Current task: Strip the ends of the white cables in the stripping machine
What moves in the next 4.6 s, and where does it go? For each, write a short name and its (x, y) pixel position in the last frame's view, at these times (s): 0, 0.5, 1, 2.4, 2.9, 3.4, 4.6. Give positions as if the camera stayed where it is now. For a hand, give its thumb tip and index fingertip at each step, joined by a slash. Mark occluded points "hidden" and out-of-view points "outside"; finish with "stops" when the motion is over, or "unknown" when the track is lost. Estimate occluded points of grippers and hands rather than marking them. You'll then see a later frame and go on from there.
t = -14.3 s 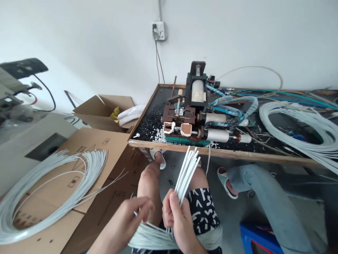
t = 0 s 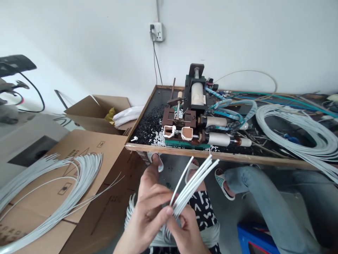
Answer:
bundle of white cables: (185, 198) (202, 187) (201, 181) hidden (183, 205) (190, 192) (199, 196)
single white cable: (173, 198) (176, 164) (175, 157) (165, 171) hidden hidden hidden
single white cable: hidden hidden hidden hidden (178, 191) (175, 173) (175, 158)
left hand: (169, 205)/(175, 199) (179, 160)/(181, 167) (177, 150)/(179, 160) (165, 167)/(168, 175) (125, 206)/(122, 223) (179, 169)/(182, 176) (179, 149)/(182, 157)
right hand: (166, 210)/(162, 221) (195, 185)/(186, 189) (193, 179)/(183, 184) unknown

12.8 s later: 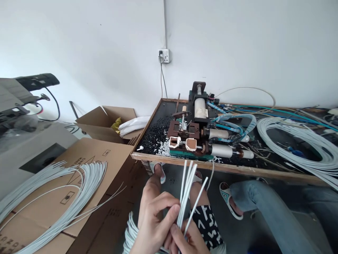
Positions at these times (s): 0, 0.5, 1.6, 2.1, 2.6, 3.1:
bundle of white cables: hidden (192, 211) (213, 205) (213, 205) (196, 214) (179, 224)
single white cable: hidden (185, 201) (180, 168) (179, 169) (161, 192) hidden
left hand: (177, 206)/(181, 209) (185, 200)/(185, 209) (179, 158)/(179, 167) (178, 157)/(177, 166) (160, 189)/(159, 200) (154, 220)/(158, 217)

